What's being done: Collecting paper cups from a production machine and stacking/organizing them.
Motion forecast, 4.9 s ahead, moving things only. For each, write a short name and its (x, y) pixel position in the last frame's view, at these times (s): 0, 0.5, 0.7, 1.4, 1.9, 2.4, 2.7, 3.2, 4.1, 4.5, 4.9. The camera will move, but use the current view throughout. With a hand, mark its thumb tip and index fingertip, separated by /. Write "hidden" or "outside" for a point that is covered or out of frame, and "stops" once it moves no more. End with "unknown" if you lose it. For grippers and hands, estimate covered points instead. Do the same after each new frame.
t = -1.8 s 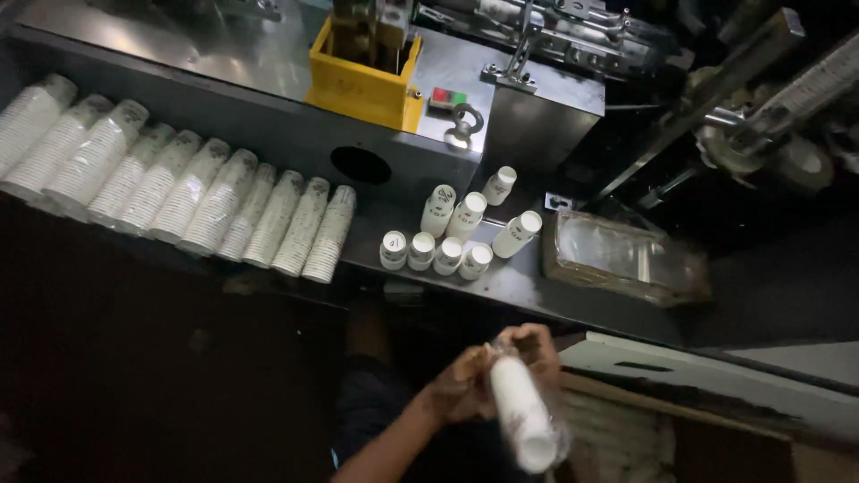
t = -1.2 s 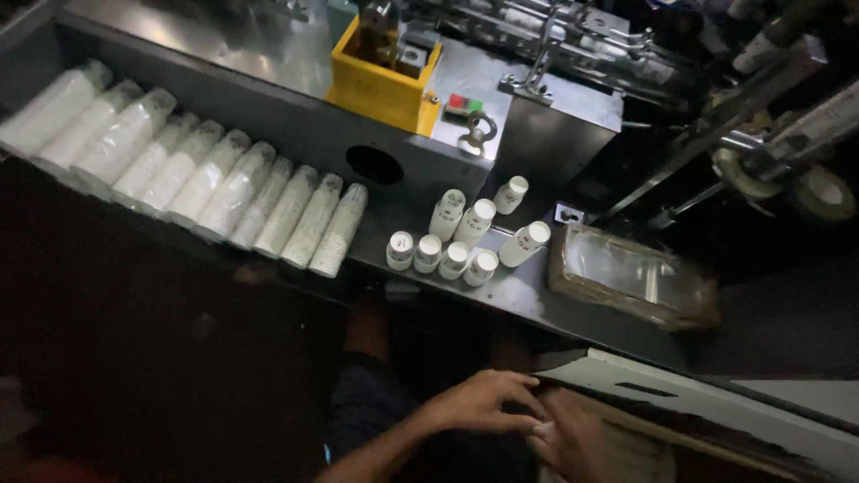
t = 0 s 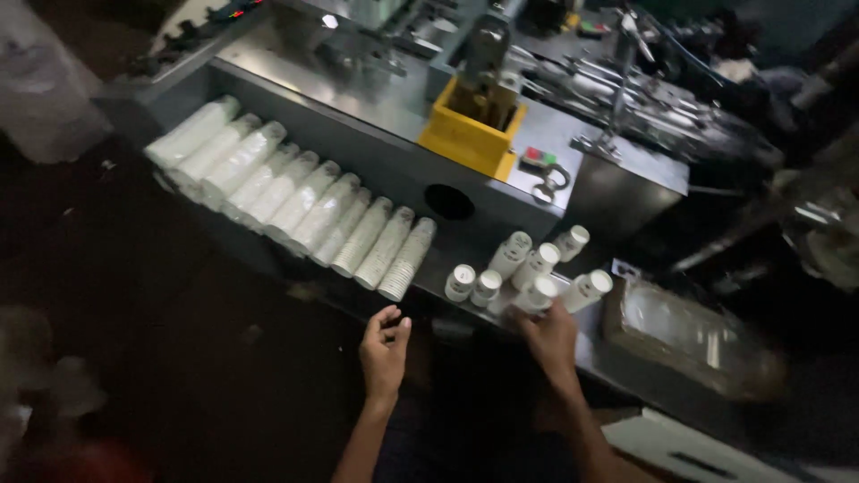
plastic-sleeved stack of paper cups: (408, 258) (411, 261) (386, 297) outside (581, 405) (559, 317) (540, 294) (536, 292) (569, 430) (555, 465) hidden
short stack of paper cups: (540, 293) (576, 281) stops
short stack of paper cups: (526, 306) (559, 296) stops
left hand: (407, 318)/(395, 305) (394, 285)/(388, 286) (389, 324)/(376, 321) (506, 451)/(512, 438) (539, 435)/(545, 387) (524, 365)/(505, 314) (515, 357)/(507, 341) (520, 356)/(512, 339) (534, 376)/(551, 395) (562, 415)/(556, 411) (546, 418)/(547, 405)
right hand: (512, 309)/(530, 292) (538, 321)/(559, 315) (532, 365)/(548, 343) outside (658, 411)/(637, 396) (525, 345)/(537, 322) (518, 316)/(528, 301) (518, 316)/(523, 303) (560, 410)/(568, 384) (549, 448)/(549, 420) outside/(592, 458)

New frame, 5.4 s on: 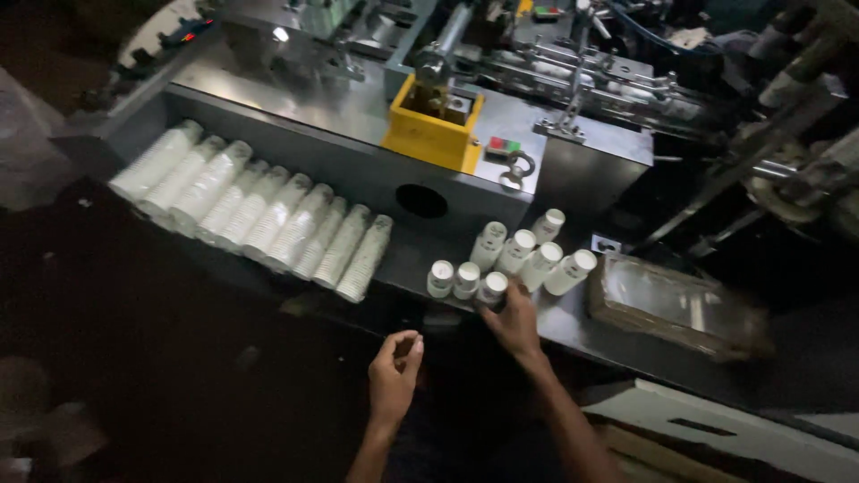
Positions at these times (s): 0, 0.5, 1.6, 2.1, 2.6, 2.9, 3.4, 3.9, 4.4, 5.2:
plastic-sleeved stack of paper cups: (365, 258) (365, 258) (346, 266) (491, 456) (522, 443) (538, 375) (497, 282) (485, 287) (527, 300) (545, 459)
short stack of paper cups: (493, 288) (470, 264) (468, 249) stops
left hand: (418, 344)/(416, 337) (424, 333)/(415, 318) (337, 283)/(332, 289) (489, 450)/(483, 409) (494, 418)/(498, 410) (522, 414)/(518, 374) (473, 351)/(451, 321) (478, 351)/(468, 338) (473, 350)/(460, 322) (533, 411)/(534, 416)
right hand: (482, 306)/(500, 276) (457, 289)/(470, 271) (478, 358)/(481, 352) (481, 424)/(468, 419) unknown

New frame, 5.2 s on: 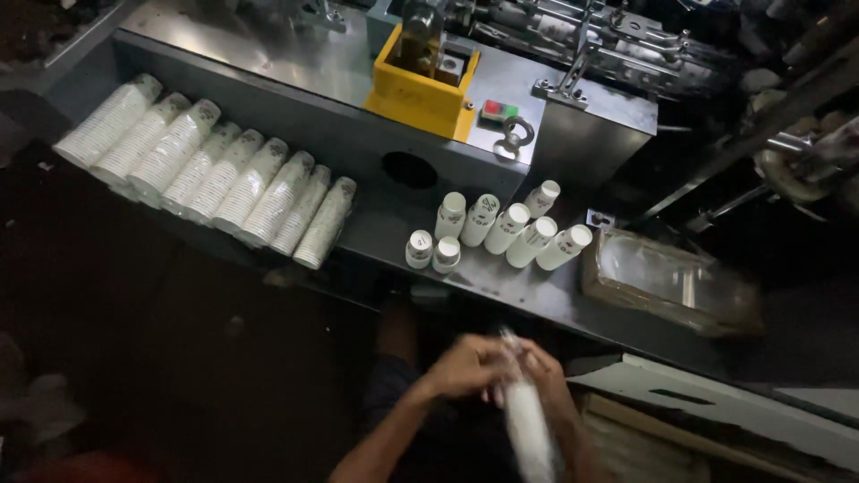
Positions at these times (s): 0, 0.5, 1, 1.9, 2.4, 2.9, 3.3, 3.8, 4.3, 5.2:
plastic-sleeved stack of paper cups: (279, 199) (279, 199) (279, 199) (279, 199) (482, 431) (516, 396) (526, 328) (496, 257) (483, 252) (513, 352)
left hand: (515, 373)/(516, 378) (475, 322)/(461, 302) (434, 259)/(425, 230) (302, 251)/(303, 256) (479, 410)/(482, 367) (482, 393)/(487, 376) (505, 359)/(498, 316) (488, 324)/(468, 289) (489, 320)/(479, 300) (496, 347)/(496, 336)
right hand: (510, 355)/(503, 349) (553, 408)/(548, 380) (446, 270)/(458, 239) (466, 306)/(481, 282) (490, 390)/(477, 371) unknown

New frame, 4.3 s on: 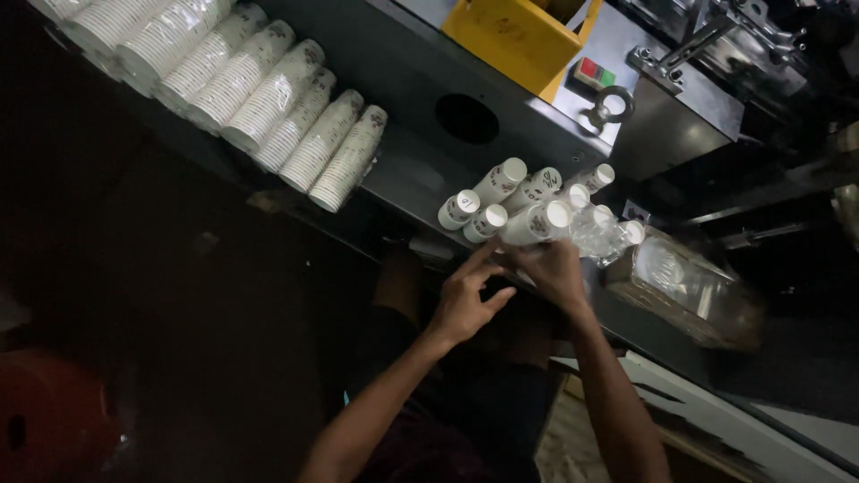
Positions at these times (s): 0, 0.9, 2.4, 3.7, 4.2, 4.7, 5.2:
plastic-sleeved stack of paper cups: (536, 224) (541, 338) hidden hidden hidden hidden hidden
plastic-sleeved stack of paper cups: (349, 158) (349, 158) (349, 158) (349, 158) (342, 137) (467, 429) (446, 422)
left hand: (512, 293)/(505, 270) (518, 324)/(516, 312) (383, 299)/(389, 262) (399, 255)/(388, 240) (332, 172)/(327, 177) (451, 391)/(455, 366) (457, 359)/(460, 364)
right hand: (510, 249)/(517, 236) (553, 347)/(560, 319) (575, 435)/(582, 406) (515, 427)/(520, 405) (493, 413)/(506, 393) (469, 377)/(460, 333) (501, 459)/(499, 442)

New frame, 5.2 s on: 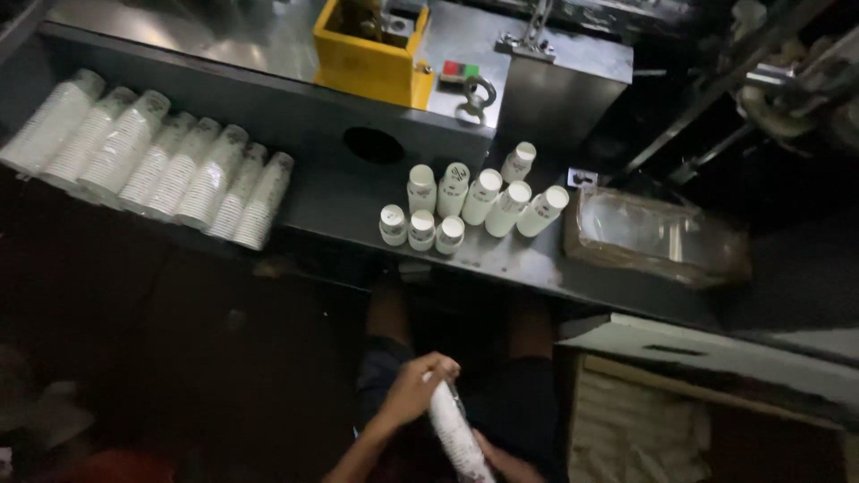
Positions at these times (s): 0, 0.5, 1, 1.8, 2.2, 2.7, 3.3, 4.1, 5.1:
plastic-sleeved stack of paper cups: (458, 429) (522, 340) (510, 236) (495, 234) (512, 235) (506, 238) (508, 351) (532, 372) hidden
plastic-sleeved stack of paper cups: (263, 200) (263, 200) (263, 200) (263, 200) (263, 200) (263, 200) (263, 200) (263, 200) (464, 405)
left hand: (449, 366)/(456, 371) (498, 371)/(496, 332) (490, 308)/(471, 273) (495, 306)/(487, 289) (490, 301)/(483, 285) (481, 295)/(476, 283) (476, 307)/(494, 314) (499, 365)/(499, 348) (462, 392)/(460, 367)
right hand: (529, 456)/(527, 440) (575, 319)/(559, 305) (493, 272)/(495, 251) (483, 258)/(485, 241) (490, 255)/(495, 233) (488, 257)/(495, 230) (516, 322)/(513, 306) (531, 369)/(520, 337) (471, 365)/(454, 351)

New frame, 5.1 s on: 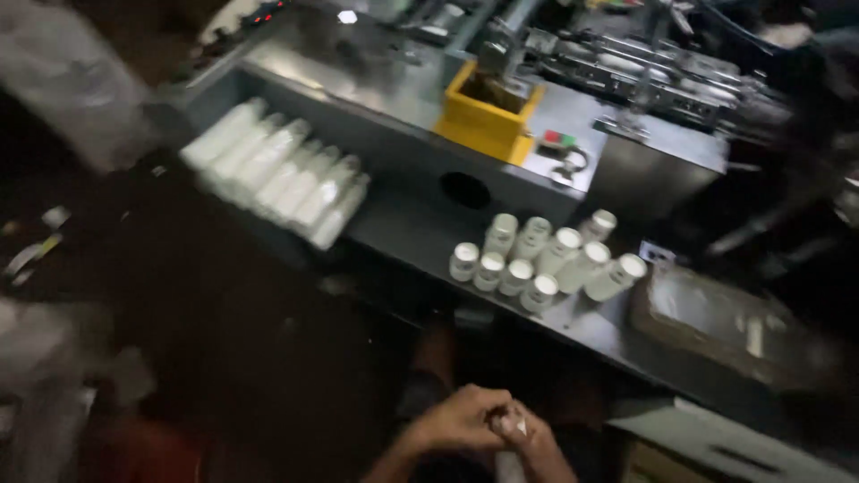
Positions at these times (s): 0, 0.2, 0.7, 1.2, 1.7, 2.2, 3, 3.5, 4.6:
plastic-sleeved stack of paper cups: (509, 449) (534, 480) (601, 430) (621, 360) (576, 287) (569, 288) (568, 412) (591, 413) hidden
short stack of paper cups: hidden hidden hidden hidden hidden hidden (558, 302) (558, 302) (557, 281)
left hand: (507, 438)/(508, 413) (525, 473)/(527, 418) (544, 409)/(551, 385) (568, 394)/(568, 361) (554, 372)/(552, 358) (560, 368)/(555, 355) (549, 372)/(557, 389) (575, 412)/(568, 402) (496, 357)/(495, 346)
right hand: (517, 419)/(500, 403) (521, 466)/(520, 448) outside/(644, 477) (581, 391)/(602, 362) (558, 321)/(575, 303) (560, 321)/(569, 305) (582, 383)/(589, 371) (559, 433)/(569, 407) (532, 294)/(552, 271)

